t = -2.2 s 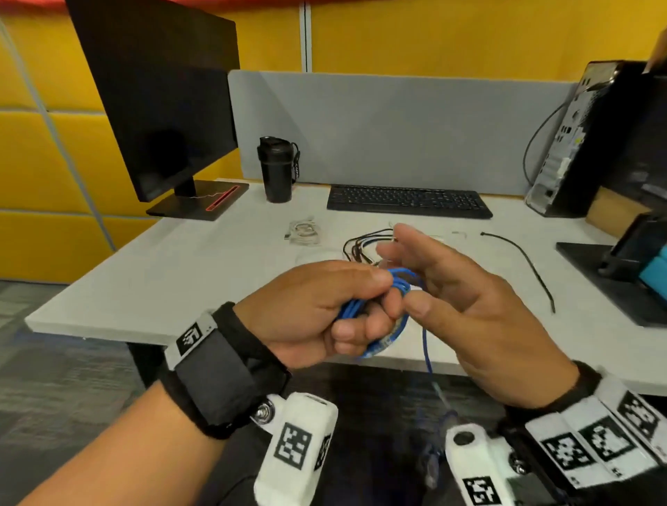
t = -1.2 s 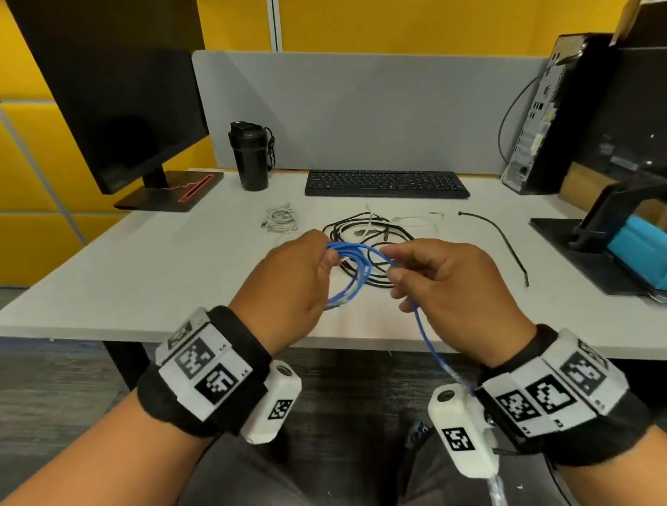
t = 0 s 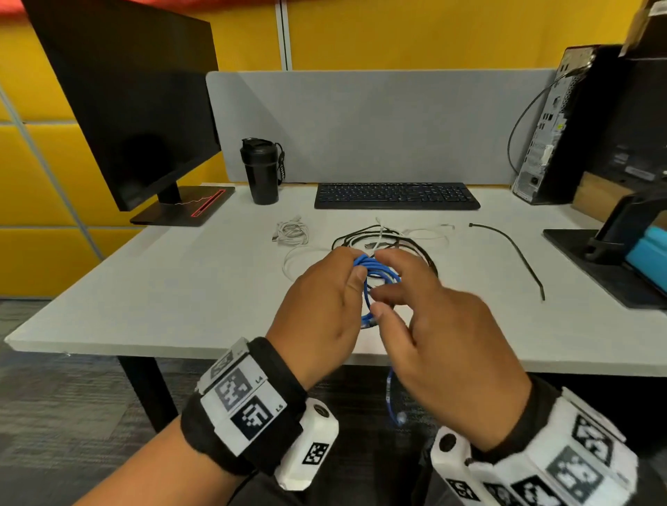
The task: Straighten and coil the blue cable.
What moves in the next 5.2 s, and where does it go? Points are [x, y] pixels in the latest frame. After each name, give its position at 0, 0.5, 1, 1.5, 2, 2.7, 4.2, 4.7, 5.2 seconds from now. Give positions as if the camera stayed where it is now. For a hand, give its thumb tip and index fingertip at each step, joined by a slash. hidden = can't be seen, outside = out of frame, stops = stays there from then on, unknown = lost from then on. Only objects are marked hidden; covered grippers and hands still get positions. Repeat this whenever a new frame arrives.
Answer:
blue network cable: [375, 284] [381, 294] [372, 280] [352, 263] [363, 268] [379, 272] [363, 275] [377, 302] [370, 304]
left hand: [362, 265]/[374, 264] [369, 270]/[378, 269] [355, 261]/[361, 254] [326, 230]/[344, 255] [340, 244]/[357, 255] [374, 256]/[376, 259] [352, 253]/[365, 259] [370, 278]/[388, 286] [365, 274]/[370, 286]
right hand: [373, 312]/[368, 251] [392, 287]/[396, 258] [425, 256]/[410, 254] [398, 279]/[381, 273] [415, 270]/[424, 237] [388, 299]/[384, 295] [362, 327]/[357, 340] [374, 302]/[377, 309] [382, 300]/[375, 275]

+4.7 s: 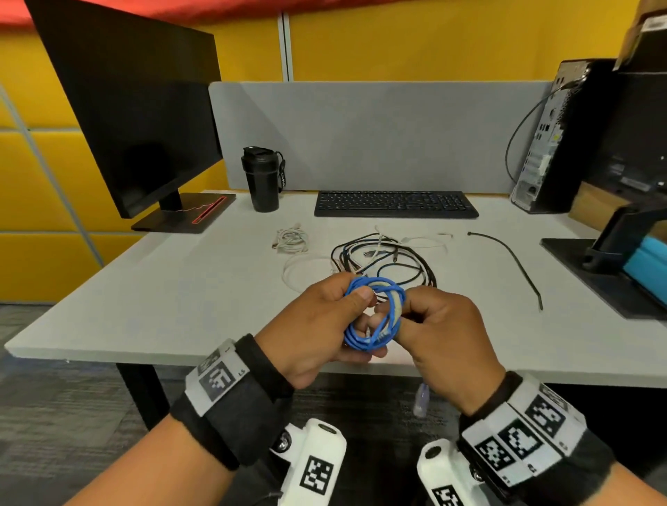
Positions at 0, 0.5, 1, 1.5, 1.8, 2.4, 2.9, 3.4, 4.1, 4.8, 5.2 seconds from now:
blue network cable: [374, 312] [367, 314] [367, 325] [386, 321] [395, 356] [375, 317] [358, 307] [371, 313] [388, 334] [377, 310] [388, 304]
left hand: [368, 288]/[386, 295] [363, 283]/[367, 296] [375, 284]/[388, 296] [394, 341]/[380, 332] [404, 344]/[378, 346] [378, 292]/[376, 295] [367, 280]/[360, 290] [381, 319]/[378, 282] [398, 306]/[405, 283] [371, 286]/[360, 275] [380, 291]/[367, 283]
right hand: [371, 311]/[375, 319] [380, 310]/[372, 285] [391, 306]/[387, 282] [387, 327]/[389, 308] [423, 269]/[422, 271] [387, 340]/[379, 344] [365, 325]/[365, 284] [400, 289]/[396, 291] [386, 296]/[372, 303] [389, 307]/[390, 277] [414, 282]/[410, 267]

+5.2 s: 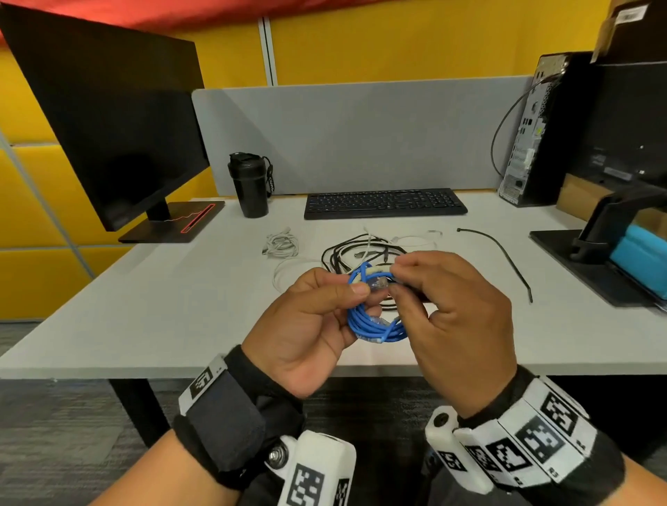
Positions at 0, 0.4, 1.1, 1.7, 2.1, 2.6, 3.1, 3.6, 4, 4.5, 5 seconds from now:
blue network cable: [375, 307] [374, 304] [383, 287] [392, 299] [392, 303] [390, 305] [377, 290] [356, 282] [360, 280] [360, 285] [346, 266]
left hand: [366, 294]/[353, 286] [360, 287]/[352, 277] [371, 289]/[359, 266] [382, 286]/[381, 268] [363, 296]/[376, 279] [375, 309]/[379, 295] [358, 277]/[358, 250] [339, 255]/[342, 247] [340, 254]/[342, 245] [343, 257]/[348, 252] [358, 232]/[350, 232]
right hand: [400, 283]/[396, 268] [396, 290]/[390, 290] [383, 287]/[429, 220] [381, 285]/[399, 271] [409, 292]/[399, 269] [397, 281]/[417, 266] [395, 272]/[397, 252] [377, 279]/[379, 254] [368, 266]/[363, 251] [366, 263]/[366, 255] [358, 236]/[337, 229]

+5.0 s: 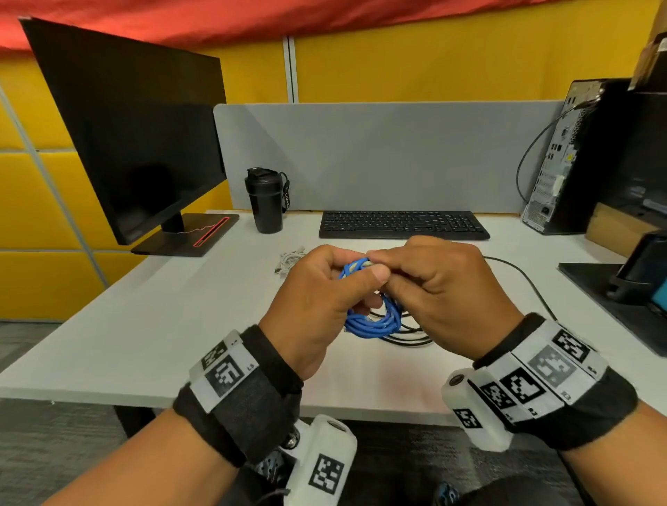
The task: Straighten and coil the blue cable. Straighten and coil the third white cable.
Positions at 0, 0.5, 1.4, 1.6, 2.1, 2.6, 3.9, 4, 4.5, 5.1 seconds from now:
blue network cable: [370, 305] [374, 301] [377, 289] [372, 278] [329, 244] [289, 260] [307, 261] stops
long white network cable: [409, 337] [409, 337] [409, 337] [409, 337] [409, 337] [328, 290] [398, 290] [398, 292] [403, 290] [418, 210]
loosely looped black cable: [402, 323] [402, 323] [402, 323] [402, 323] [402, 323] [402, 323] [402, 323] [402, 323] [402, 323] [405, 298]
left hand: [383, 266]/[372, 263] [380, 285]/[371, 274] [380, 260]/[359, 265] [360, 269]/[365, 258] [320, 244]/[321, 242] [283, 258]/[282, 256] [362, 324]/[378, 298] [365, 337]/[392, 302] [360, 333]/[372, 321] [357, 179]/[366, 182]
right hand: [383, 269]/[360, 261] [385, 283]/[378, 273] [381, 266]/[375, 268] [377, 257]/[377, 258] [339, 236]/[342, 233] [359, 263]/[358, 266] [403, 276]/[393, 271] [401, 266]/[391, 262] [415, 242]/[405, 235] [411, 328]/[409, 316]

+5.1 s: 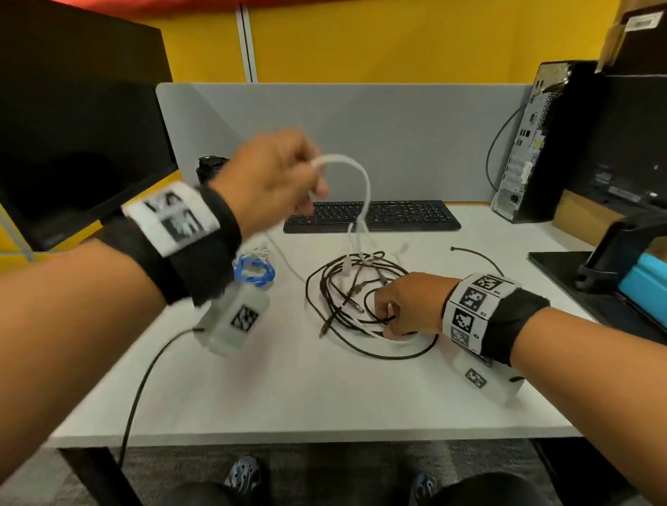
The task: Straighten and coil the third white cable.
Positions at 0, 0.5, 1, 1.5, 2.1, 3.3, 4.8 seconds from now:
long white network cable: [362, 217] [384, 204] [355, 242] [336, 189] [368, 174] [389, 85] [504, 68]
loosely looped black cable: [370, 307] [371, 302] [376, 299] [341, 295] [388, 292] [389, 308] [413, 321]
left hand: [313, 168]/[323, 172] [320, 188]/[324, 197] [307, 191]/[310, 203] [291, 154]/[304, 132] [371, 269]/[360, 282] [360, 294]/[344, 303] [466, 269]/[463, 260]
right hand: [382, 331]/[379, 317] [387, 300]/[383, 295] [384, 266]/[384, 274] [294, 303]/[314, 279] [340, 208]/[332, 226] outside outside/[389, 29]

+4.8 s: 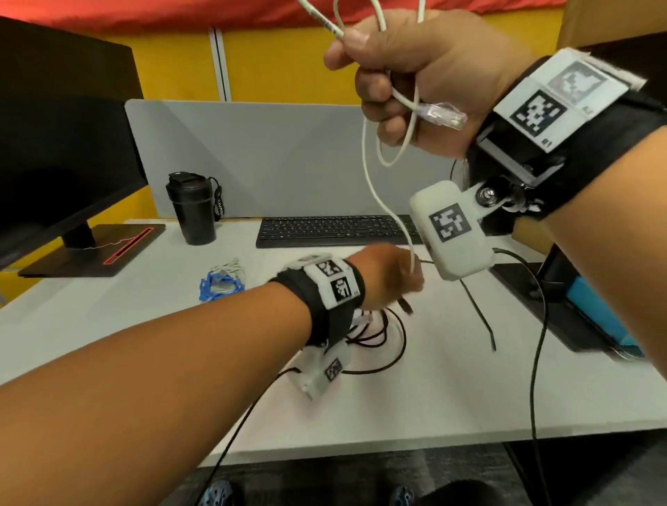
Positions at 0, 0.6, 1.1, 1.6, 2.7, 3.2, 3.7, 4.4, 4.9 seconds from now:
long white network cable: [391, 125] [382, 159] [393, 89] [395, 84] [422, 60] [353, 160] [244, 308] [340, 331] [326, 384]
loosely looped black cable: [375, 334] [348, 319] [349, 328] [350, 322] [328, 340] stops
left hand: [424, 282]/[423, 274] [367, 171]/[371, 175] [357, 268]/[359, 266] [374, 248]/[376, 230] [283, 142]/[332, 190] [187, 112]/[212, 146] [259, 170]/[249, 192] [260, 201]/[279, 236] [235, 287]/[277, 304]
right hand: [349, 43]/[336, 67] [354, 214]/[364, 215] [362, 119]/[363, 135] [368, 110]/[364, 125] [388, 78]/[379, 96] [297, 333]/[263, 243] [352, 474]/[331, 363] [252, 251]/[260, 200] [261, 259]/[252, 264]

